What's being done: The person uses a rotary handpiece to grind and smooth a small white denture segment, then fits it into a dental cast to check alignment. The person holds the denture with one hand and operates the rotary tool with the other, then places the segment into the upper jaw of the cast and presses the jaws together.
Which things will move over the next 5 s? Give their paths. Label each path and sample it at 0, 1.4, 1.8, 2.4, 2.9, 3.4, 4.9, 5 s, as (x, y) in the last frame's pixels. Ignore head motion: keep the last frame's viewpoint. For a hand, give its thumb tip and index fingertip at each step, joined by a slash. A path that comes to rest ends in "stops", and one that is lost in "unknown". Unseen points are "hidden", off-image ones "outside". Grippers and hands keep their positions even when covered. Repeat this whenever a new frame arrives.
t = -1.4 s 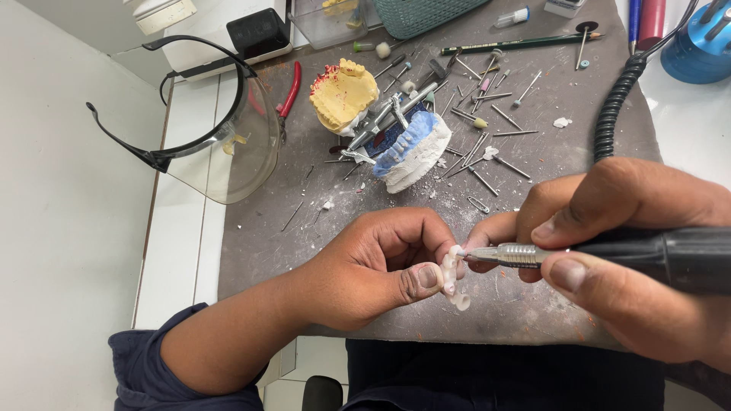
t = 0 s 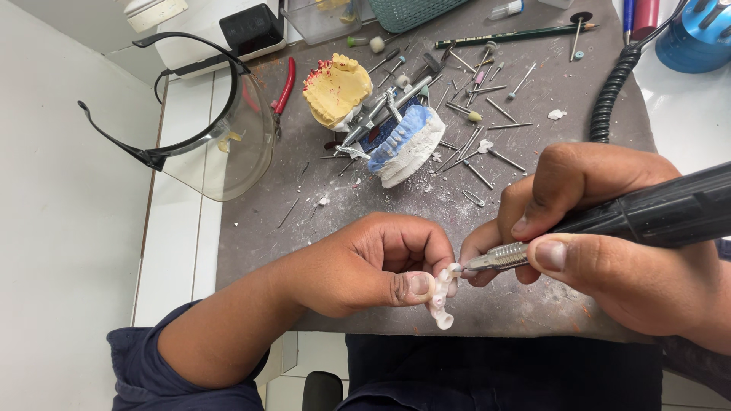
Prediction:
small white denture segment: (441, 296) (355, 173) (372, 181) (378, 180) (392, 192) (405, 180) (356, 226) (357, 225)
black and silver corded rotary handpiece: (623, 221) outside (527, 105) (600, 12) (563, 136) (538, 172) (539, 219) (545, 230)
left hand: (431, 290)/(436, 290) (324, 176)/(360, 168) (342, 172)/(385, 159) (356, 184)/(372, 161) (369, 201)/(398, 172) (377, 202)/(401, 164) (389, 236)/(356, 206) (387, 234)/(358, 202)
right hand: (534, 246)/(552, 237) outside (521, 58)/(511, 8) outside (464, 135)/(506, 76) (443, 188)/(493, 120) (461, 134)/(453, 122) (466, 153)/(449, 143)

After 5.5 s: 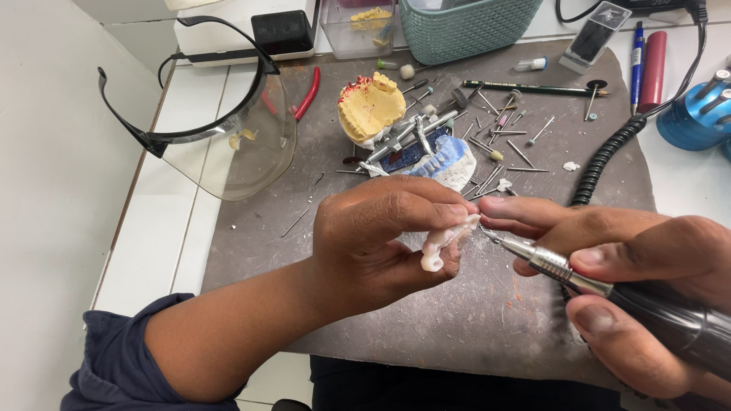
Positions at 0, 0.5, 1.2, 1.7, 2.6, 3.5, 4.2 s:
small white denture segment: (443, 237) (450, 245) (452, 248) (452, 249) (455, 251) (448, 220) (448, 229)
black and silver corded rotary handpiece: (640, 304) (632, 303) (639, 293) (641, 296) (645, 299) (606, 337) (606, 341)
left hand: (467, 257)/(460, 217) (471, 266)/(470, 223) (475, 263)/(472, 226) (474, 269)/(471, 228) (473, 268)/(470, 229) (457, 243)/(447, 222) (467, 247)/(440, 234)
right hand: (582, 287)/(580, 248) (550, 279)/(556, 238) (565, 274)/(567, 244) (574, 276)/(573, 244) (568, 281)/(569, 241) (565, 279)/(497, 261) (544, 294)/(527, 278)

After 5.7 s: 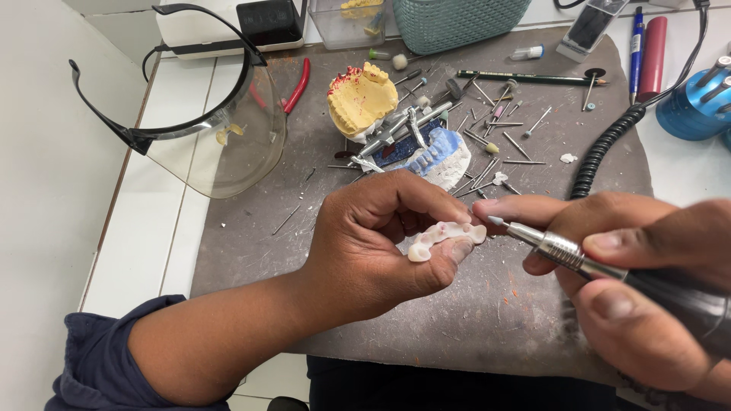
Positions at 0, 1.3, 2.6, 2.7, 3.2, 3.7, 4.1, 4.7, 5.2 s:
small white denture segment: (445, 234) (446, 269) (451, 271) (450, 267) stops
black and silver corded rotary handpiece: (645, 285) (623, 253) (635, 265) (633, 274) (617, 317) (623, 317) (617, 318) stops
left hand: (460, 258)/(453, 231) (465, 293)/(451, 258) (467, 289)/(458, 252) (468, 286)/(453, 249) (471, 276)/(454, 245) (471, 280)/(447, 249) (471, 270)/(452, 240) (470, 274)/(455, 241) (466, 281)/(453, 245)
right hand: (587, 259)/(564, 233) (584, 261)/(570, 240) (579, 262)/(570, 235) (582, 270)/(567, 239) (545, 293)/(554, 257) (547, 286)/(557, 253) (547, 290)/(556, 260) (547, 293)/(556, 261) (541, 289)/(556, 255)

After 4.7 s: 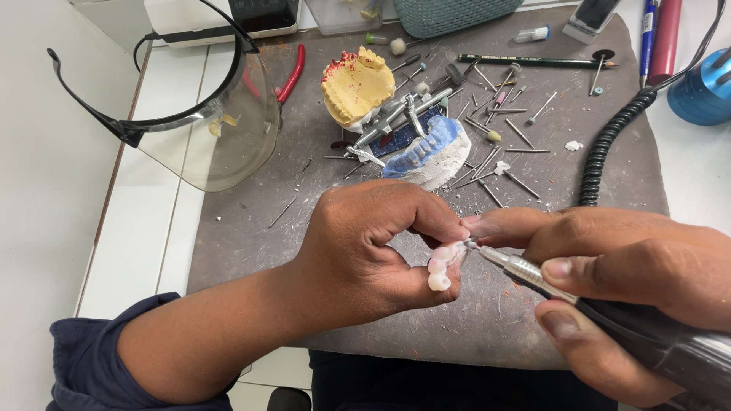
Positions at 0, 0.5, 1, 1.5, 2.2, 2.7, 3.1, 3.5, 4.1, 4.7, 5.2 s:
small white denture segment: (444, 259) (445, 259) (449, 246) (452, 254) (451, 264) (454, 268) (457, 271) (458, 270) (457, 231) (467, 216) (460, 214)
black and silver corded rotary handpiece: (623, 321) (624, 322) (628, 304) (639, 273) (638, 249) (646, 234) (659, 232) (654, 235) (632, 245) (684, 241) (656, 334)
left hand: (467, 270)/(451, 236) (462, 278)/(449, 239) (465, 266)/(457, 232) (470, 274)/(465, 235) (465, 289)/(465, 254) (466, 296)/(472, 258) (471, 299)/(472, 260) (469, 292)/(472, 256) (473, 250)/(466, 217) (460, 228)/(472, 209) (464, 220)/(459, 203)
right hand: (548, 291)/(558, 257) (542, 286)/(558, 251) (555, 277)/(563, 244) (570, 269)/(569, 246) (590, 264)/(585, 242) (604, 253)/(594, 239) (604, 255)/(604, 239) (623, 253)/(604, 237) (509, 239)/(538, 218) (664, 281)/(625, 220) (568, 294)/(583, 239)

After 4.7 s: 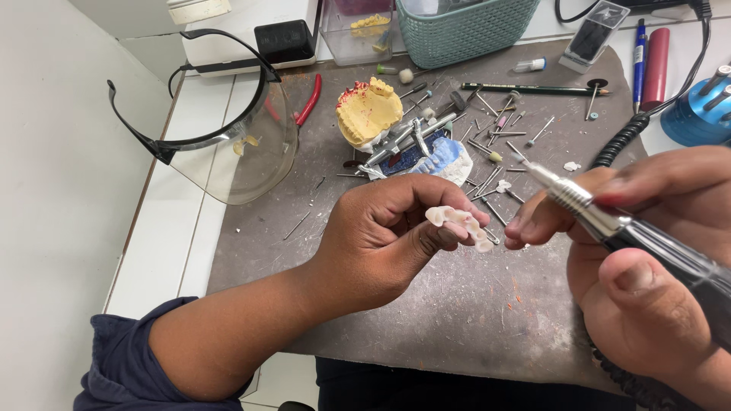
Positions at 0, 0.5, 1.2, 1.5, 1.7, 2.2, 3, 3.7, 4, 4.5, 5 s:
small white denture segment: (461, 223) (457, 222) (458, 230) (459, 230) (463, 231) (460, 231) (464, 233) (459, 234) (457, 234) (456, 240) (463, 242)
black and silver corded rotary handpiece: (645, 242) (617, 318) (614, 299) (616, 301) (644, 292) (624, 327) (606, 332) (597, 345) (596, 347) stops
left hand: (455, 232)/(467, 217) (459, 226)/(456, 212) (452, 229)/(457, 218) (456, 226)/(460, 218) (466, 233)/(471, 226) (468, 240)/(467, 228) (457, 250)/(454, 235) (458, 247)/(456, 231) (458, 245)/(456, 230) (462, 247)/(453, 233) (461, 256)/(451, 244)
right hand: (627, 275)/(599, 226) (546, 288)/(556, 238) (565, 279)/(575, 246) (554, 269)/(571, 234) (612, 288)/(602, 246) (594, 310)/(594, 271) (551, 274)/(503, 270) (578, 290)/(542, 276) (580, 301)/(542, 286) (551, 307)/(529, 279) (547, 322)/(548, 283)

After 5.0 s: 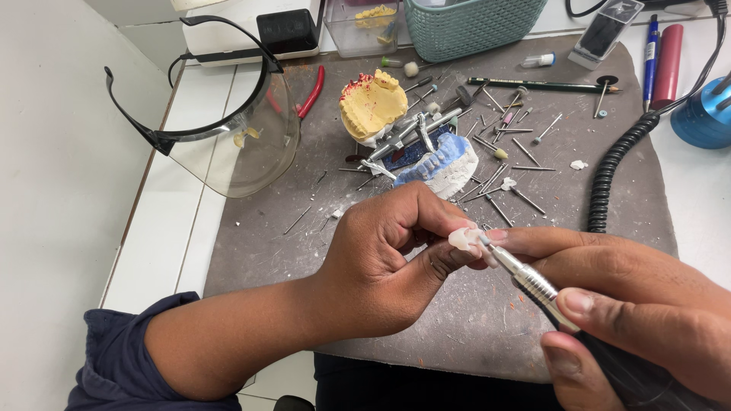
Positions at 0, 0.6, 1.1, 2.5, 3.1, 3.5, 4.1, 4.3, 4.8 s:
black and silver corded rotary handpiece: (603, 354) (607, 350) (604, 355) (648, 326) (615, 335) (623, 336) stops
left hand: (469, 256)/(457, 243) (469, 255)/(460, 242) (469, 256)/(457, 244) (474, 256)/(479, 241) (472, 250)/(470, 236) (475, 249)/(469, 237) (474, 246)/(476, 235) stops
right hand: (555, 324)/(558, 285) (552, 323)/(568, 285) (551, 319)/(565, 283) (572, 285)/(553, 238) (553, 307)/(563, 257) (569, 311)/(569, 263) (547, 300)/(550, 282) (527, 285)/(527, 298) (565, 313)/(579, 276)

